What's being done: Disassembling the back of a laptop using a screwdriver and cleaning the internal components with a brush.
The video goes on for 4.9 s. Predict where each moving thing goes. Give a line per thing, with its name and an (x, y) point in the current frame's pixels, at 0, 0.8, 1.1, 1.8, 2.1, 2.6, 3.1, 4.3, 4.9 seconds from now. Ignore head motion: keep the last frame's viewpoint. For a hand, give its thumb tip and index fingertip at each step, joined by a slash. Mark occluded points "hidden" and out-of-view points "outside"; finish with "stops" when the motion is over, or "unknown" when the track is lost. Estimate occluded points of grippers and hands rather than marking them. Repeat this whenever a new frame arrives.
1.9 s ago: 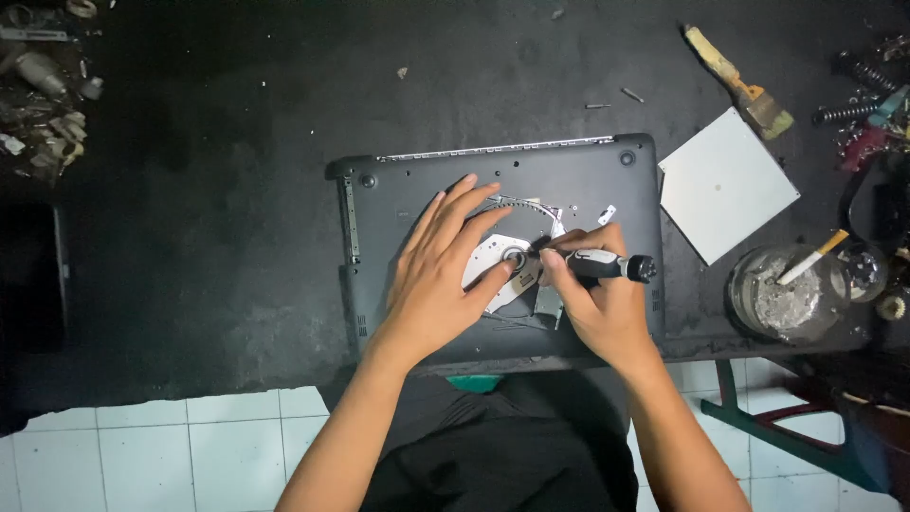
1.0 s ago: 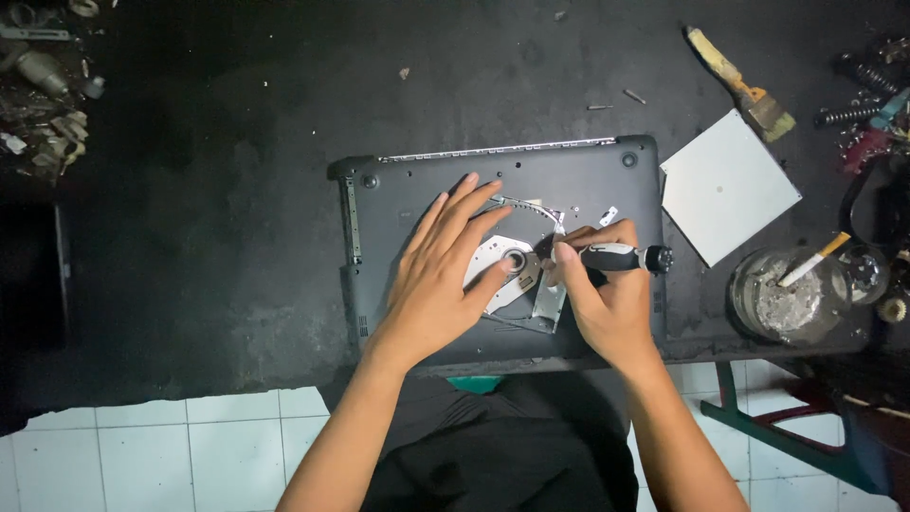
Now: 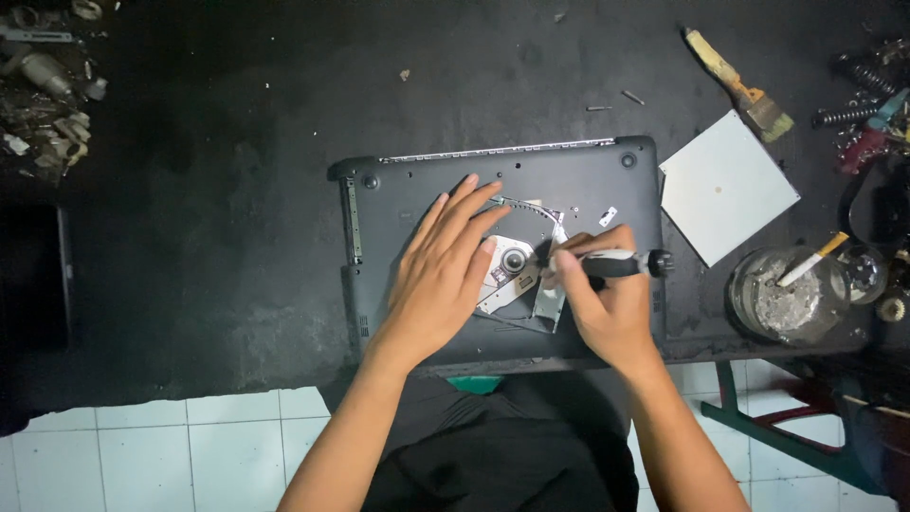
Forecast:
left hand: (494, 243)/(510, 213) (513, 269)/(514, 214) (513, 269)/(514, 213) (495, 242)/(511, 212) (520, 269)/(513, 214) (516, 269)/(513, 214) stops
right hand: (569, 252)/(576, 252) (553, 253)/(569, 249) (551, 253)/(566, 250) (568, 246)/(574, 245) (567, 246)/(574, 247) (561, 250)/(573, 249) stops

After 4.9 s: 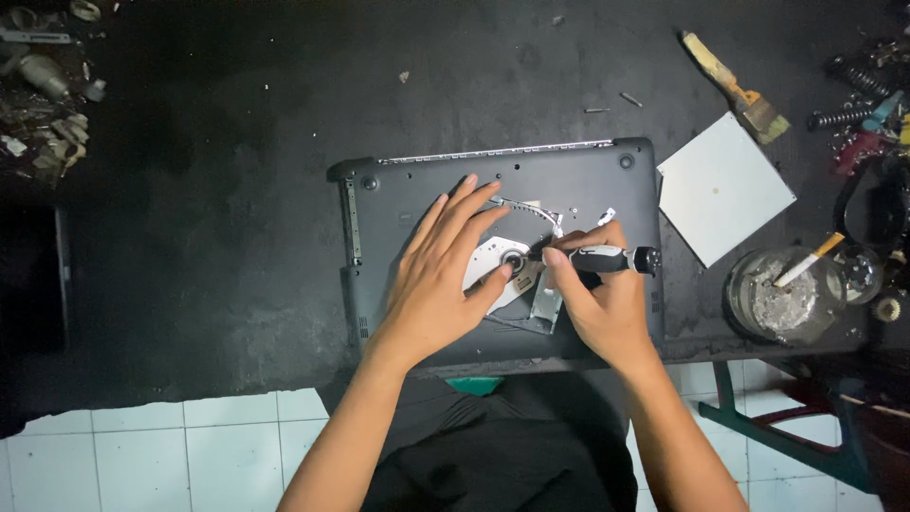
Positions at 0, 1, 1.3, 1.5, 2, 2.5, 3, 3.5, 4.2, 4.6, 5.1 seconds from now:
left hand: (510, 270)/(511, 214) (496, 251)/(509, 214) stops

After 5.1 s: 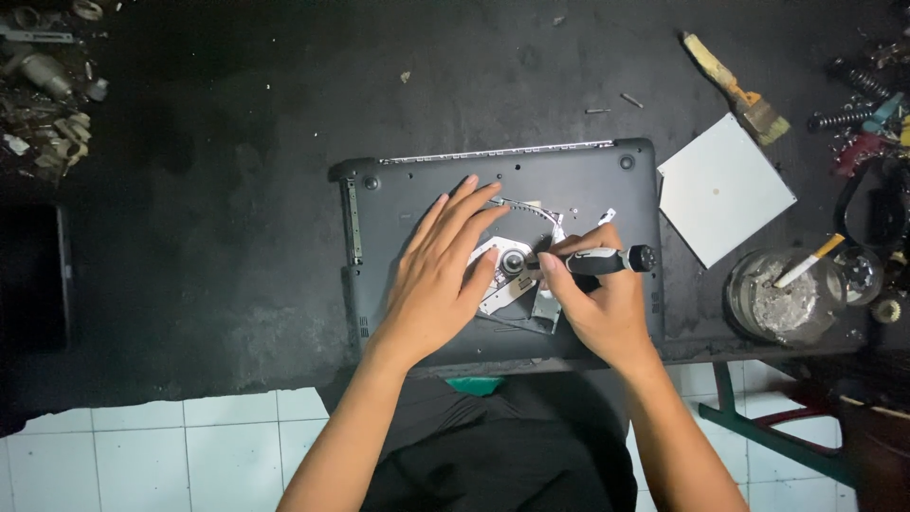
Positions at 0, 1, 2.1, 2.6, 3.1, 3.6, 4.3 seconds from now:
left hand: (497, 252)/(510, 212) (495, 253)/(510, 212) (496, 253)/(510, 212) (496, 252)/(509, 212) (496, 253)/(509, 213) (497, 252)/(511, 211) (512, 268)/(512, 211)

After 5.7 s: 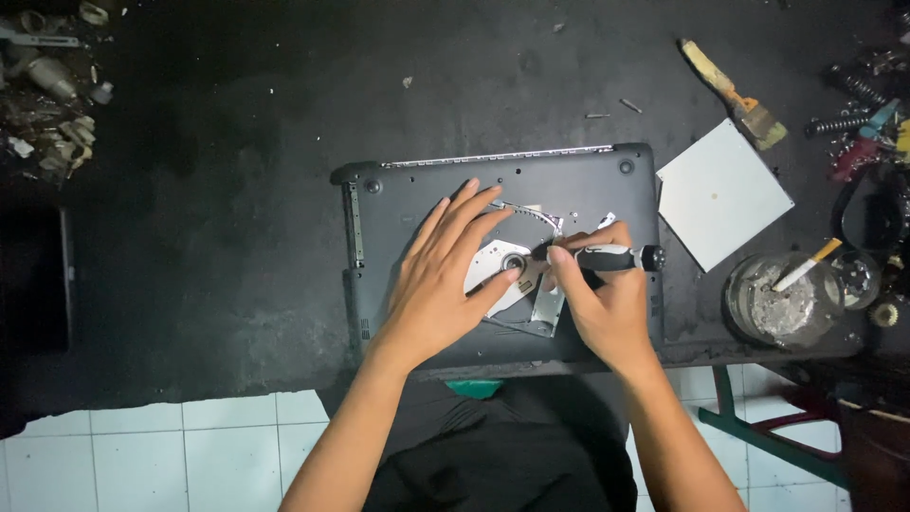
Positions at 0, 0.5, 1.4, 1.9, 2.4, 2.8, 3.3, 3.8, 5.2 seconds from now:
left hand: (519, 272)/(514, 215) (514, 271)/(513, 215) (514, 268)/(511, 212) (518, 270)/(513, 212) (516, 271)/(514, 212) (510, 258)/(511, 211) (499, 247)/(509, 212) (498, 248)/(508, 212) (516, 273)/(512, 214)

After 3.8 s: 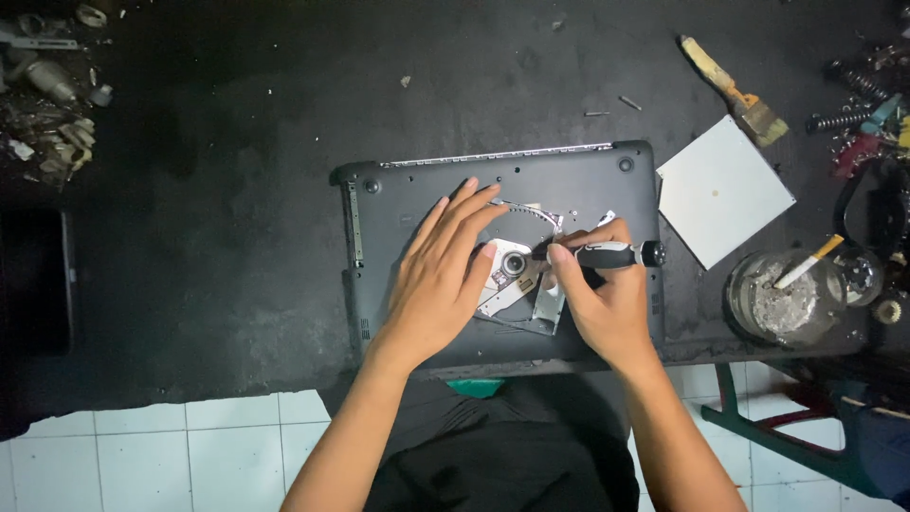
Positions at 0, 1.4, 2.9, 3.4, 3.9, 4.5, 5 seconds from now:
left hand: (497, 247)/(506, 211) (515, 272)/(510, 213) (513, 275)/(509, 208) (491, 241)/(503, 204) (517, 272)/(507, 207) (506, 254)/(505, 205) (485, 240)/(500, 200)

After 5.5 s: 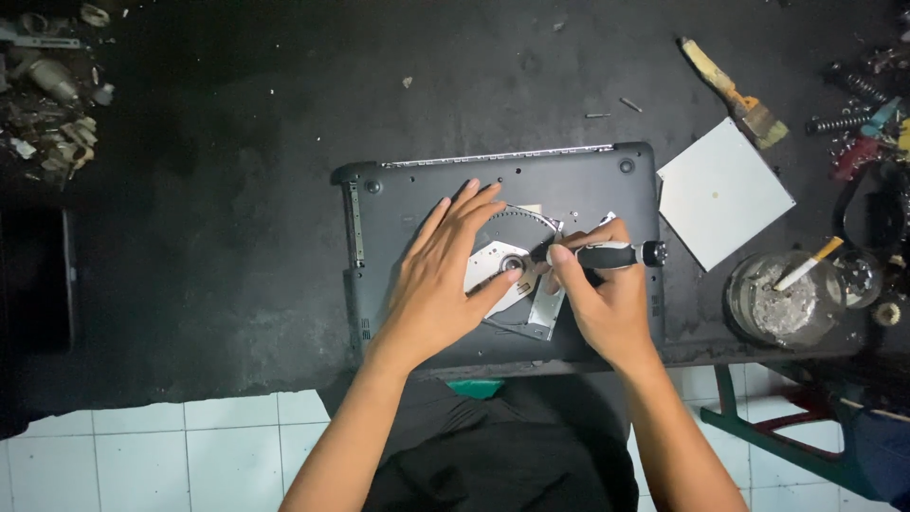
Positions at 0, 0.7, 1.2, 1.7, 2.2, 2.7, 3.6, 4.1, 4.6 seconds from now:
left hand: (518, 271)/(508, 207) (507, 266)/(507, 208) (490, 246)/(505, 206) (520, 267)/(508, 208) (511, 260)/(507, 208) (510, 258)/(499, 204) (506, 258)/(507, 211) (491, 242)/(507, 211) (521, 277)/(518, 254)

